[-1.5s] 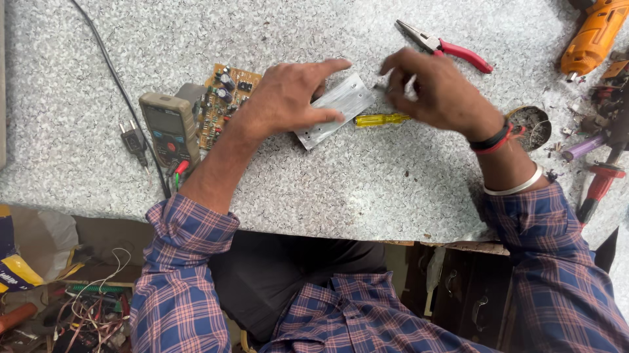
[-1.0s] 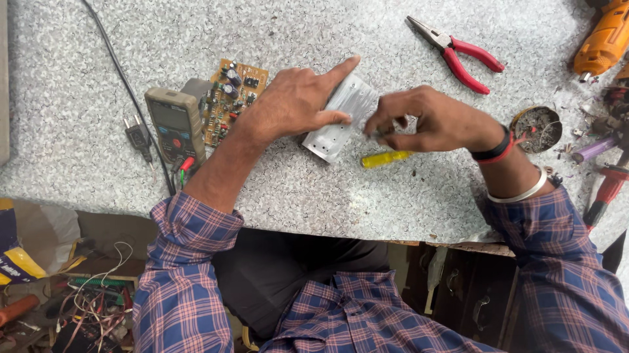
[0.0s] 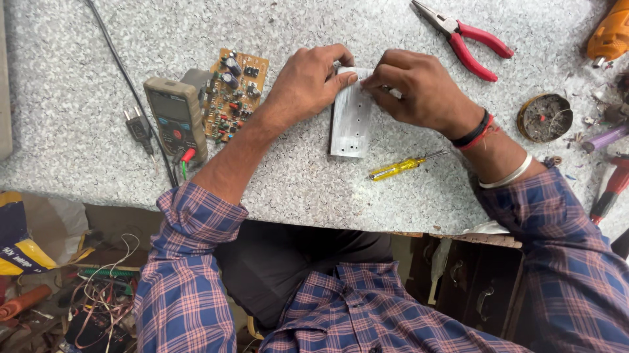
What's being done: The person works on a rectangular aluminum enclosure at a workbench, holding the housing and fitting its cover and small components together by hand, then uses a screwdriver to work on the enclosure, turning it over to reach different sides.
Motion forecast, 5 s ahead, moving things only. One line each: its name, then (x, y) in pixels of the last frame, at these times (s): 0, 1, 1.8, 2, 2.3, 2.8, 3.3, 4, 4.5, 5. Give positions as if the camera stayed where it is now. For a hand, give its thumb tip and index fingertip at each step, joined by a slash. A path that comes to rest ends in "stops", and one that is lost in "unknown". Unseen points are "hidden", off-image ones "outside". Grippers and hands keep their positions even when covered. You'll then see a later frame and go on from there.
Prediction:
rectangular aluminum enclosure piece: (352, 113) (339, 115) (341, 115) (339, 108) (339, 104) (338, 115) (340, 106) (352, 84) (350, 95) (343, 106)
small metal scraper blade: (389, 91) hidden hidden hidden hidden hidden hidden (368, 57) (373, 84) (367, 92)
left hand: (355, 78)/(346, 69) (342, 82)/(336, 70) (347, 79)/(340, 65) (343, 78)/(336, 67) (339, 81)/(332, 70) (340, 81)/(334, 66) (339, 80)/(334, 69) (339, 64)/(335, 38) (351, 94)/(345, 41) (350, 120)/(364, 55)
right hand: (363, 101)/(366, 95) (346, 125)/(343, 116) (344, 115)/(351, 106) (340, 129)/(347, 123) (338, 123)/(347, 117) (343, 111)/(352, 105) (338, 127)/(344, 124) (364, 65)/(371, 47) (358, 89)/(354, 80) (354, 96)/(346, 85)

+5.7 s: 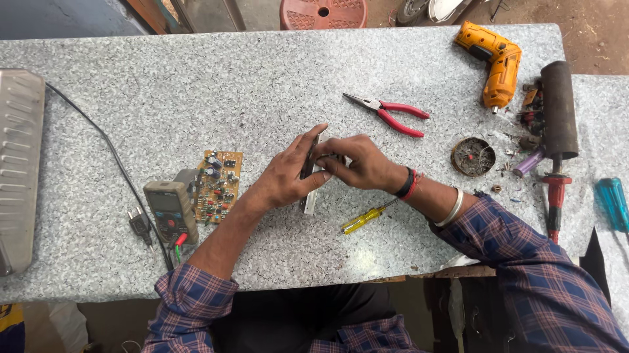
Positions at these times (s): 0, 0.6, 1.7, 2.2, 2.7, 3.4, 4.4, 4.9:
small metal scraper blade: (332, 159) (346, 113) (328, 149) (327, 141) (330, 132) (323, 154) hidden hidden
left hand: (328, 178)/(321, 123) (330, 167)/(313, 114) (330, 168)/(325, 113) (327, 165)/(326, 115) (325, 170)/(327, 120) stops
right hand: (323, 159)/(316, 153) (348, 103)/(331, 105) (330, 148)/(330, 138) (329, 147)/(333, 143) (329, 134)/(331, 125) (323, 147)/(326, 140) (323, 148)/(326, 143) (318, 148)/(321, 145)

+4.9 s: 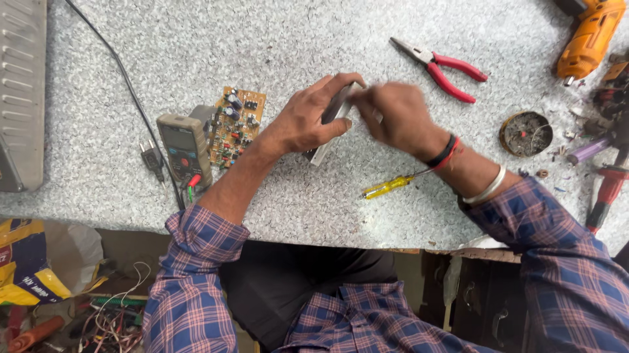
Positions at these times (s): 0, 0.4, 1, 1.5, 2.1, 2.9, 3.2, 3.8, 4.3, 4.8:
rectangular aluminum enclosure piece: (332, 116) (333, 116) (336, 111) (339, 112) (352, 118) (368, 93) (368, 90) (368, 91) (368, 90) (370, 86)
small metal scraper blade: hidden hidden (365, 82) (367, 80) (376, 74) hidden hidden hidden hidden (347, 123)
left hand: (346, 127)/(359, 82) (346, 128)/(358, 78) (355, 116)/(354, 59) (334, 182)/(348, 68) (349, 174)/(357, 73) (345, 106)/(368, 69) (345, 107)/(364, 67) (345, 112)/(363, 69) (348, 113)/(358, 72) (347, 112)/(358, 69)
right hand: (349, 102)/(352, 98) (347, 96)/(350, 94) (363, 82)/(367, 71) (362, 83)/(366, 63) (373, 74)/(379, 68) (366, 101)/(365, 100) (375, 87)/(378, 87) (374, 93)/(375, 94) (371, 93)/(373, 92) (366, 108)/(362, 109)

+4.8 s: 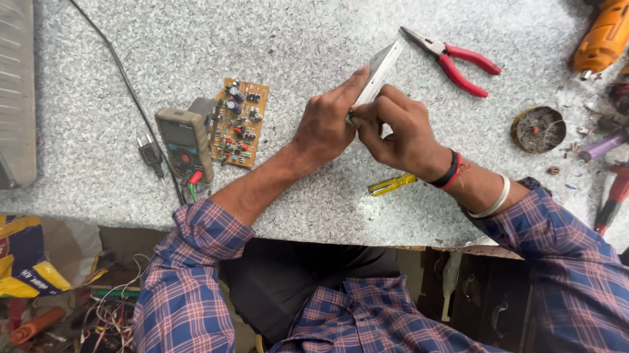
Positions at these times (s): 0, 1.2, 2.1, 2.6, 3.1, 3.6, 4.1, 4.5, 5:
rectangular aluminum enclosure piece: (376, 78) (373, 80) (362, 87) (360, 87) (362, 86) (347, 95) (353, 88) (355, 92) (348, 93)
small metal scraper blade: (352, 117) (370, 90) (365, 89) (362, 89) (343, 115) (363, 76) (334, 124) (346, 110) (371, 66)
left hand: (352, 105)/(364, 60) (358, 101)/(367, 60) (345, 104)/(360, 64) (346, 107)/(356, 66) (350, 107)/(357, 67) (341, 106)/(353, 69) (337, 111)/(352, 71) (344, 109)/(354, 75) (341, 106)/(353, 73)
right hand: (372, 102)/(369, 102) (370, 100)/(373, 98) (360, 110)/(359, 100) (357, 107)/(360, 100) (353, 110)/(355, 99) (356, 93)/(362, 84) (345, 124)/(344, 116) (348, 108)/(349, 94) (363, 81)/(369, 75)

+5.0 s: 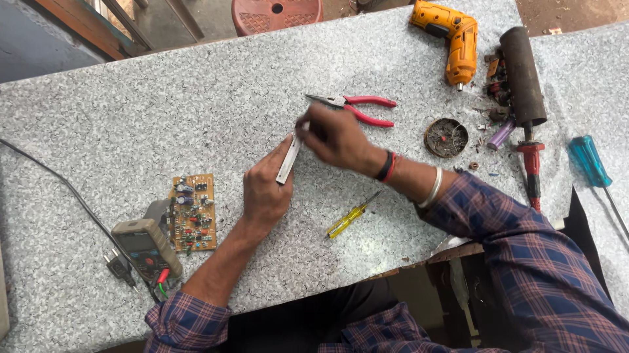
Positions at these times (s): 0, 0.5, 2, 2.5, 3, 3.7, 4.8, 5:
rectangular aluminum enclosure piece: (292, 152) (292, 150) (305, 143) (304, 142) (302, 140) (299, 149) stops
small metal scraper blade: (302, 126) (305, 120) (319, 108) (319, 105) (319, 102) hidden (296, 136) (295, 145)
right hand: (300, 139)/(304, 133) (303, 136)/(302, 129) (313, 124)/(319, 128) (311, 155)/(304, 155) (323, 110)/(323, 105) (305, 163)/(300, 161) (297, 141)/(311, 132) (295, 157)/(310, 153)

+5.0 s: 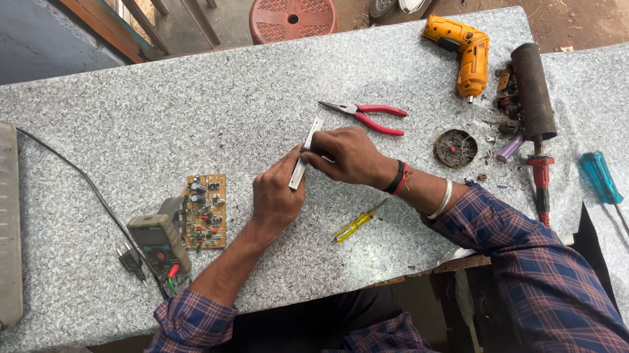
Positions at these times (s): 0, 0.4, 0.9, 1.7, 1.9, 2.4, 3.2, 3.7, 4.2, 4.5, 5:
rectangular aluminum enclosure piece: (306, 154) (305, 155) (305, 158) (308, 164) stops
small metal scraper blade: (306, 150) hidden hidden hidden hidden hidden (308, 166) (313, 151) (318, 136) hidden hidden
left hand: (301, 169)/(299, 144) (301, 170)/(300, 143) (297, 175)/(299, 146) (307, 180)/(303, 153) (305, 181)/(303, 153) (308, 177)/(304, 153) (305, 179)/(302, 155) (308, 180)/(303, 153) (307, 177)/(303, 154) (305, 180)/(302, 154) (307, 182)/(303, 155)

